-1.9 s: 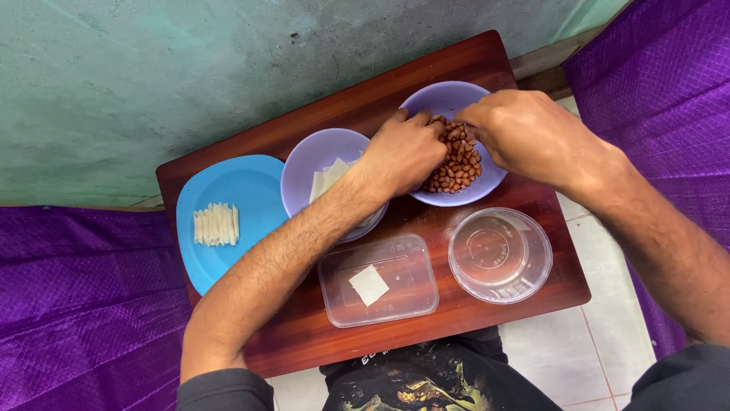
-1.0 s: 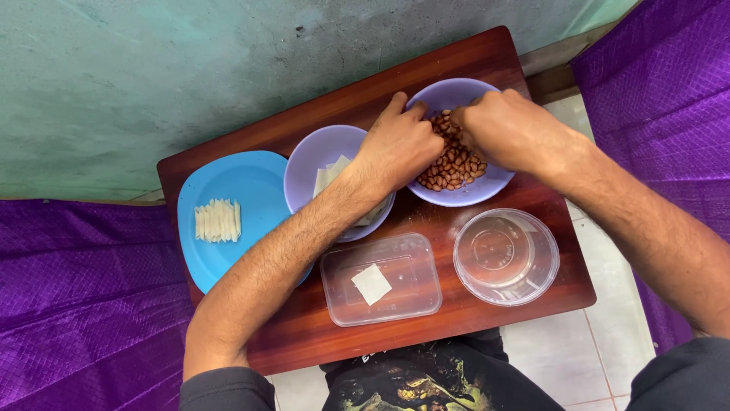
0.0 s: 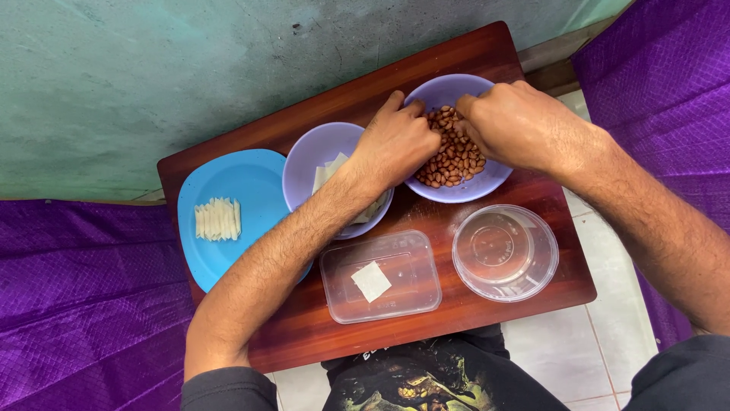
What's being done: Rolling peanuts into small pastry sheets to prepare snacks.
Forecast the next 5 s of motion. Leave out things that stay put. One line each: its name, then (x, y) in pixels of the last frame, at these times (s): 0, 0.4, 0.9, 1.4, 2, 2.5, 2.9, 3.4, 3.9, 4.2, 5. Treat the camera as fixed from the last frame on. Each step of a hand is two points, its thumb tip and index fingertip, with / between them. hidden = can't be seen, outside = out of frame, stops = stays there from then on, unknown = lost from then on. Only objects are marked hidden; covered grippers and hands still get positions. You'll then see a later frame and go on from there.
left hand: (425, 139)/(426, 141) (415, 133)/(419, 130) (412, 133)/(410, 128) (412, 133)/(406, 131) (417, 144)/(416, 139) (423, 144)/(423, 146) (424, 144)/(423, 147) (431, 157)/(432, 141) (453, 137)/(451, 137) (435, 135)/(449, 127) (348, 314)/(351, 311)
right hand: (472, 120)/(467, 108) (445, 174)/(435, 139) (459, 132)/(458, 123) (474, 121)/(452, 119) (485, 116)/(469, 120) (457, 120)/(459, 120) (446, 122)/(452, 125) (456, 118)/(475, 115) (475, 123)/(487, 124) (481, 106)/(486, 111) (434, 269)/(423, 252)

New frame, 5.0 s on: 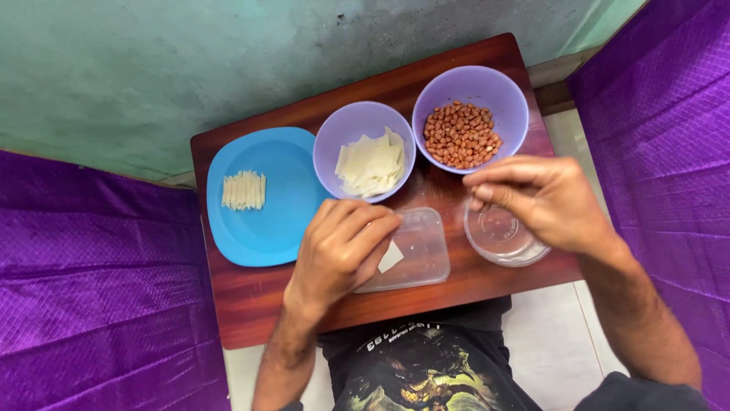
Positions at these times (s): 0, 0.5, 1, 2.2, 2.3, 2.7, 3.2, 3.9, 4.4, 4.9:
small square pastry sheet: (389, 256) (389, 256) (399, 226) (398, 227) (399, 228) (401, 228) (400, 227) stops
left hand: (393, 224)/(396, 221) (381, 269)/(379, 261) (388, 263)/(388, 253) (387, 261)/(387, 257) (388, 260)/(387, 257) (388, 256)/(387, 255) (387, 256)/(387, 254) stops
right hand: (476, 195)/(466, 179) (409, 261)/(406, 257) (395, 254)/(395, 251) (397, 254)/(395, 254) (398, 255)/(396, 255) (400, 256)/(396, 254) (395, 252)/(396, 253) (398, 252)/(395, 248) (395, 249)/(395, 247) (396, 245)/(394, 245)

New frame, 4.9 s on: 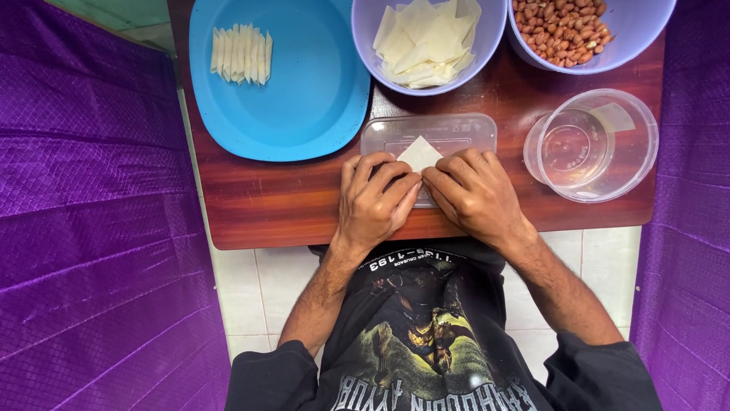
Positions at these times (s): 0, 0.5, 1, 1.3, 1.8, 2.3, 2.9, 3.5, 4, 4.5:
left hand: (417, 179)/(417, 179) (420, 171)/(418, 173) (419, 173)/(417, 172) (420, 176)/(418, 175) (419, 169)/(417, 169) (419, 168)/(417, 167) (418, 166)/(417, 166) (416, 162)/(416, 162) (418, 162)/(417, 159) (416, 156)/(416, 156)
right hand: (430, 174)/(428, 173) (430, 177)/(430, 177) (425, 172)/(429, 171) (427, 171)/(430, 169) (430, 169)/(430, 169) (427, 166)/(430, 165) (426, 165)/(431, 166) (428, 163)/(431, 161) (429, 159)/(431, 159) (427, 157)/(431, 156)

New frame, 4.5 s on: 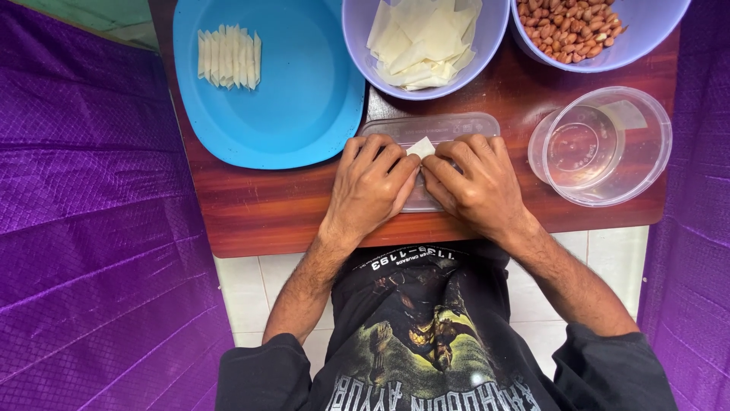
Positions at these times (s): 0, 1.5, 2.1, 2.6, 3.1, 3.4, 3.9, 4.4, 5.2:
small square pastry sheet: (421, 148) (425, 141) (424, 140) (425, 139) (424, 140) (422, 142) (419, 150) (418, 175) (407, 193)
left hand: (414, 163)/(414, 163) (414, 154)/(414, 154) (414, 149)/(413, 152) (415, 146)/(416, 145) (412, 145)/(416, 144) (414, 145)/(417, 141) (418, 177)/(415, 172) (419, 204)/(418, 179) (409, 197)/(416, 182)
right hand: (426, 163)/(429, 162) (427, 151)/(430, 152) (428, 147)/(429, 149) (428, 144)/(429, 144) (428, 143)/(430, 142) (426, 140)/(429, 137) (427, 150)/(432, 149) (426, 175)/(433, 177) (467, 203)/(485, 186)

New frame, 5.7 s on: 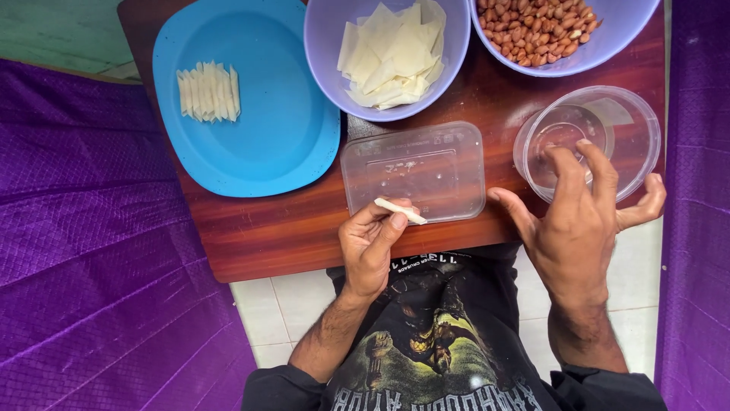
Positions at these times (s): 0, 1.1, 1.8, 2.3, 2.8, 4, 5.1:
small square pastry sheet: (400, 211) (408, 215) (409, 225) (406, 225) (409, 226) (408, 226) (407, 234)
left hand: (403, 217)/(407, 204) (411, 222)/(415, 208) (411, 231)/(418, 220) (409, 231)/(416, 222) (409, 230)/(417, 217) (412, 230)/(414, 210) (410, 239)/(411, 226)
right hand: (487, 187)/(551, 157) (467, 262)/(488, 250) (424, 266)/(429, 243) (418, 266)/(424, 242) (425, 266)/(431, 239) (433, 250)/(445, 209) (431, 277)/(450, 245)

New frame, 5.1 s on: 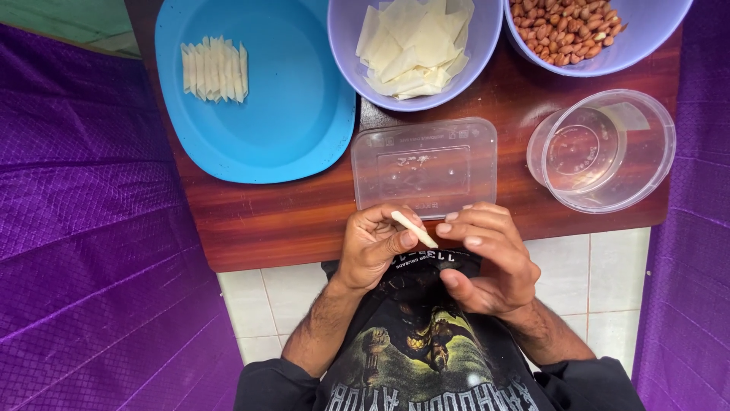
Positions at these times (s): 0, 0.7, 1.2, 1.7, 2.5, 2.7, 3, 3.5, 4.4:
small square pastry sheet: (414, 229) (413, 226) (411, 224) (412, 223) (390, 225) (392, 226) (397, 224) (403, 224) (398, 222)
left hand: (418, 235)/(418, 222) (416, 230)/(417, 220) (419, 234)/(418, 223) (413, 227)/(411, 216) (385, 234)/(408, 184) (388, 234)/(402, 199) (396, 232)/(399, 203) (414, 240)/(402, 212) (400, 230)/(391, 200)
right hand: (442, 274)/(463, 243) (439, 285)/(457, 259) (420, 270)/(439, 257) (434, 273)/(452, 259) (437, 265)/(453, 243) (436, 266)/(453, 246) (425, 274)/(443, 253) (415, 270)/(428, 253) (420, 242)/(439, 206)

